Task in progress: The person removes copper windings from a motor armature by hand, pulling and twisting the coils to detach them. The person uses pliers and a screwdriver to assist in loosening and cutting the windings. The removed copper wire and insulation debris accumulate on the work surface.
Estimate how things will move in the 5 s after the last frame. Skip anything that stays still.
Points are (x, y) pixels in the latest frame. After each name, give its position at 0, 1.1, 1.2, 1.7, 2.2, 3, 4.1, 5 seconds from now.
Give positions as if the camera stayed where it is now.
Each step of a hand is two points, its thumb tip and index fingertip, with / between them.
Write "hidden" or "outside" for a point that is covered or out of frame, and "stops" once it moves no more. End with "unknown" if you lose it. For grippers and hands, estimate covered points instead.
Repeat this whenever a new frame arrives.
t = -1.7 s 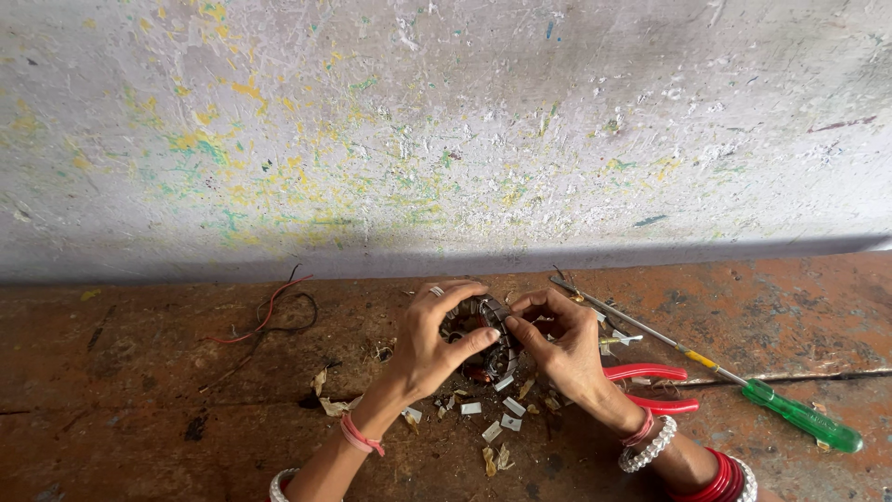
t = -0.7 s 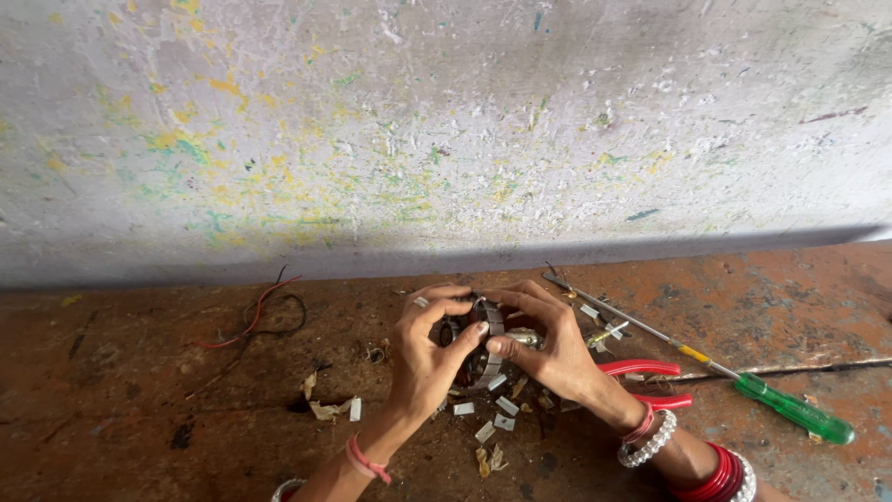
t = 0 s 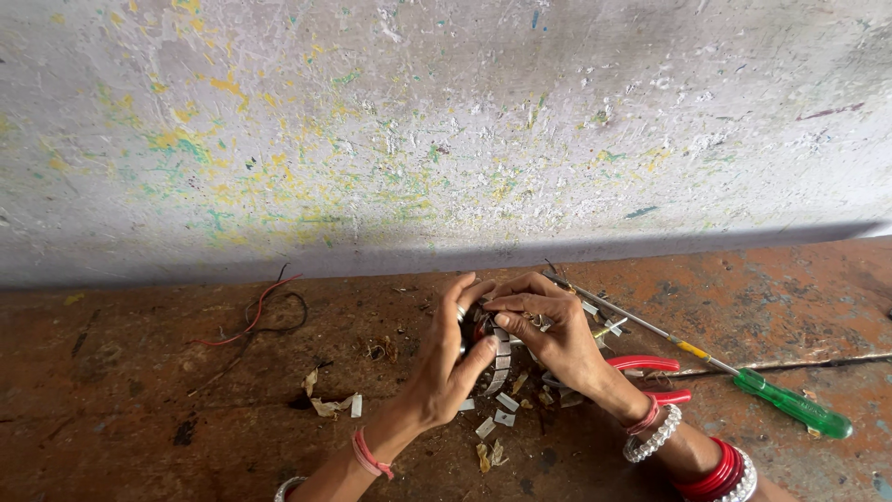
motor armature with copper windings: (488, 351) (490, 342) (489, 343) (482, 346) (465, 326) (482, 335) (484, 343) (483, 344)
left hand: (496, 343)/(469, 278) (510, 383)/(477, 274) (510, 385)/(477, 273) (499, 378)/(483, 283) (484, 363)/(463, 262) (502, 375)/(478, 271) (509, 390)/(480, 274) (510, 394)/(463, 266)
right hand: (498, 322)/(488, 303) (501, 315)/(491, 301) (497, 318)/(489, 304) (505, 324)/(507, 313) (491, 320)/(483, 300) (508, 322)/(500, 308) (497, 315)/(497, 305) (499, 322)/(481, 301)

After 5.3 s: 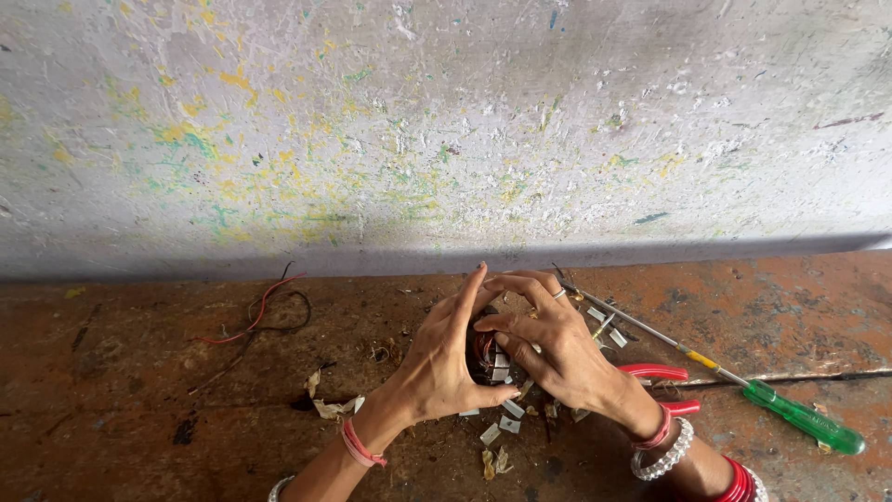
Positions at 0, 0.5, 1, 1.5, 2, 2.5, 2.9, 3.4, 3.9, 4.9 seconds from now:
motor armature with copper windings: (492, 354) (494, 361) (490, 362) (490, 355) (492, 355) (494, 355) (481, 352) (478, 350) (472, 338) (481, 347)
left hand: (512, 394)/(476, 269) (511, 396)/(492, 286) (484, 375)/(499, 325) (500, 383)/(499, 317) (506, 394)/(497, 308) (510, 365)/(490, 308) (493, 351)/(476, 320) (482, 329)/(479, 318) (484, 336)/(474, 316) (495, 351)/(485, 302)
right hand: (502, 344)/(481, 327) (505, 342)/(496, 326) (540, 325)/(519, 318) (523, 341)/(514, 328) (523, 330)/(513, 322) (534, 313)/(529, 299) (504, 339)/(503, 318) (521, 329)/(514, 318) (512, 329)/(507, 317) (513, 327)/(516, 325)

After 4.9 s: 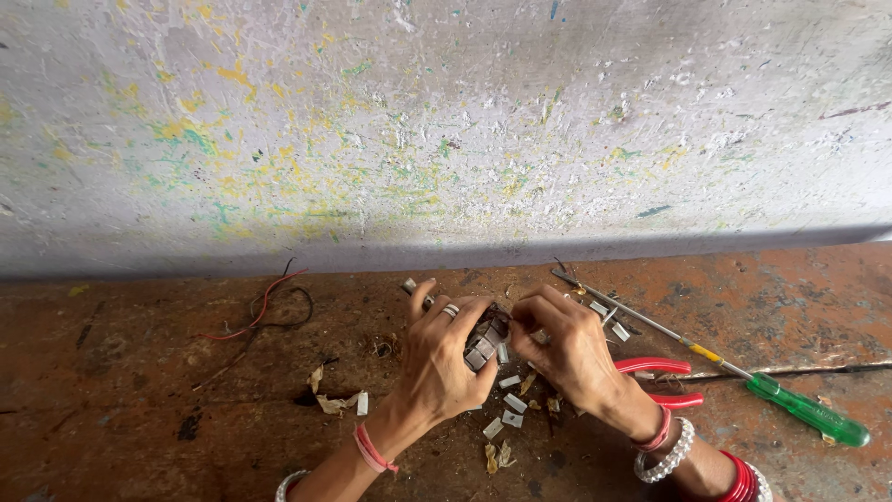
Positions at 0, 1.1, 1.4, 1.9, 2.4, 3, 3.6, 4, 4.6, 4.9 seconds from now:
left hand: (496, 345)/(485, 296) (498, 345)/(478, 278) (493, 354)/(482, 283) (494, 348)/(477, 278) (490, 346)/(477, 277) (488, 345)/(471, 279) (507, 346)/(481, 306) (501, 343)/(481, 324) (509, 360)/(492, 326) (503, 359)/(494, 334)
right hand: (514, 321)/(517, 319) (515, 331)/(505, 315) (511, 330)/(509, 319) (516, 314)/(505, 314) (510, 333)/(510, 316) (521, 310)/(505, 309) (510, 324)/(511, 319) (518, 305)/(509, 313) (513, 340)/(516, 328) (509, 319)/(507, 329)

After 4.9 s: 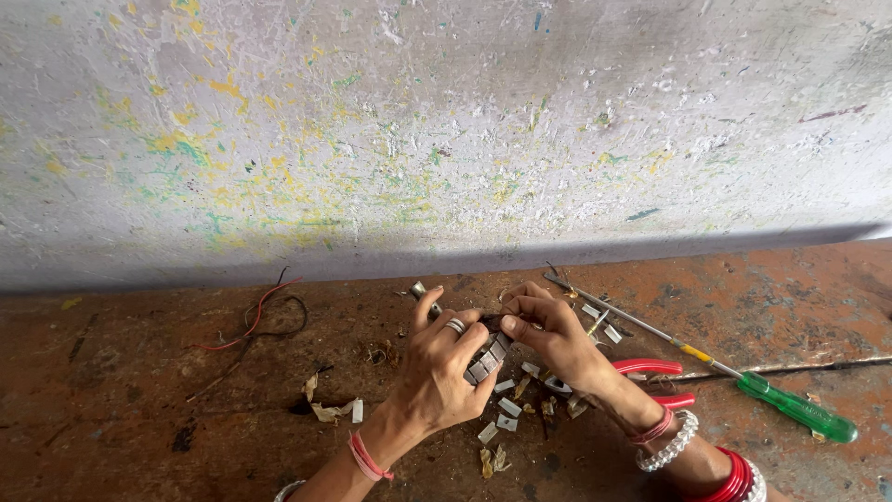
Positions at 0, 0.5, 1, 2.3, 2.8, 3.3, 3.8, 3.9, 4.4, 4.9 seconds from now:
motor armature with copper windings: (484, 356) (483, 352) (467, 328) (483, 351) (491, 358) (472, 341) (461, 332) stops
left hand: (496, 363)/(487, 338) (499, 364)/(483, 336) (478, 339)/(465, 326) (488, 359)/(478, 337) (498, 372)/(486, 340) (485, 351)/(474, 336) (472, 344)/(463, 324) (473, 346)/(465, 324) (475, 339)/(465, 321) (474, 335)/(465, 325)
right hand: (502, 324)/(500, 334) (547, 277)/(528, 274) (518, 318)/(505, 314) (510, 316)/(508, 326) (506, 317)/(516, 320) (510, 340)/(510, 333) (489, 341)/(492, 334) (495, 333)/(497, 333) (498, 331)/(500, 302) (490, 338)/(494, 314)

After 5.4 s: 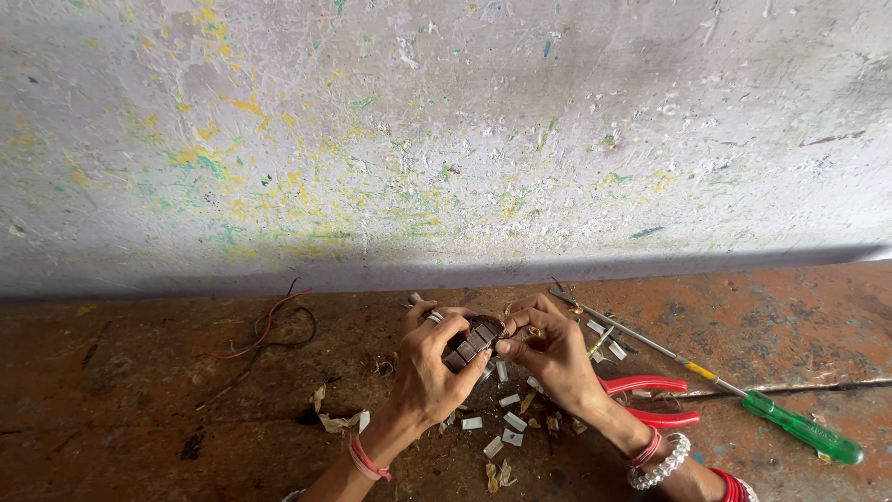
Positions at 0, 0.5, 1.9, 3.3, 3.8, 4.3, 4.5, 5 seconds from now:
motor armature with copper windings: (471, 343) (467, 333) (445, 340) (470, 339) (479, 339) (493, 333) (492, 331) (497, 326)
left hand: (484, 351)/(471, 338) (478, 345)/(462, 338) (423, 302)/(441, 284) (432, 312)/(428, 328) (450, 329)/(454, 327) (457, 364)/(469, 343) (463, 364)/(468, 346) (472, 350)/(477, 334)
right hand: (500, 349)/(502, 341) (514, 331)/(508, 317) (465, 434)/(416, 400) (515, 328)/(513, 315) (506, 359)/(505, 320) (522, 324)/(522, 302) (522, 323)/(520, 301) (538, 334)/(521, 327)

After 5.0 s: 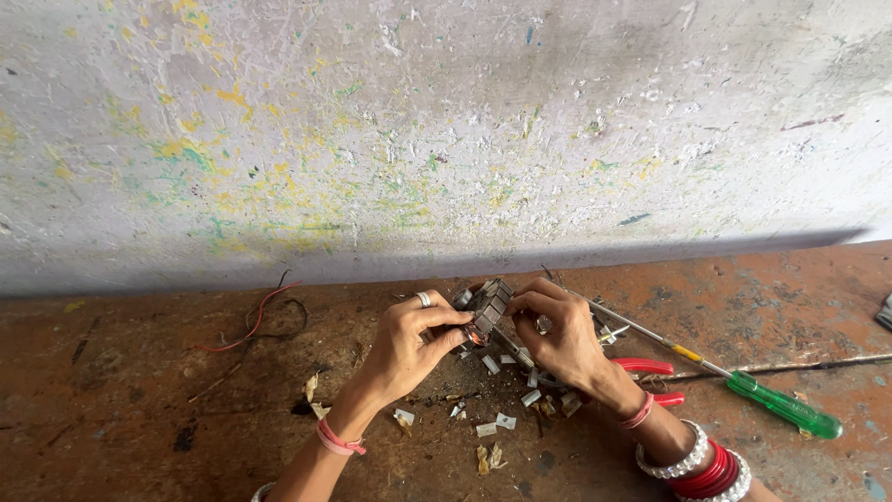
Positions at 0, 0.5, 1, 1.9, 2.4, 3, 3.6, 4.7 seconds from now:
left hand: (462, 337)/(467, 321) (462, 330)/(462, 322) (466, 330)/(461, 327) (465, 338)/(462, 332) (468, 335)/(461, 330) (475, 333)/(466, 333) (502, 373)/(485, 292) (484, 367)/(470, 279)
right hand: (528, 320)/(510, 314) (499, 343)/(510, 330) (488, 347)/(500, 328) (501, 325)/(484, 300) (496, 352)/(506, 341) (493, 345)/(496, 329) (518, 323)/(510, 319) (513, 336)/(510, 321)

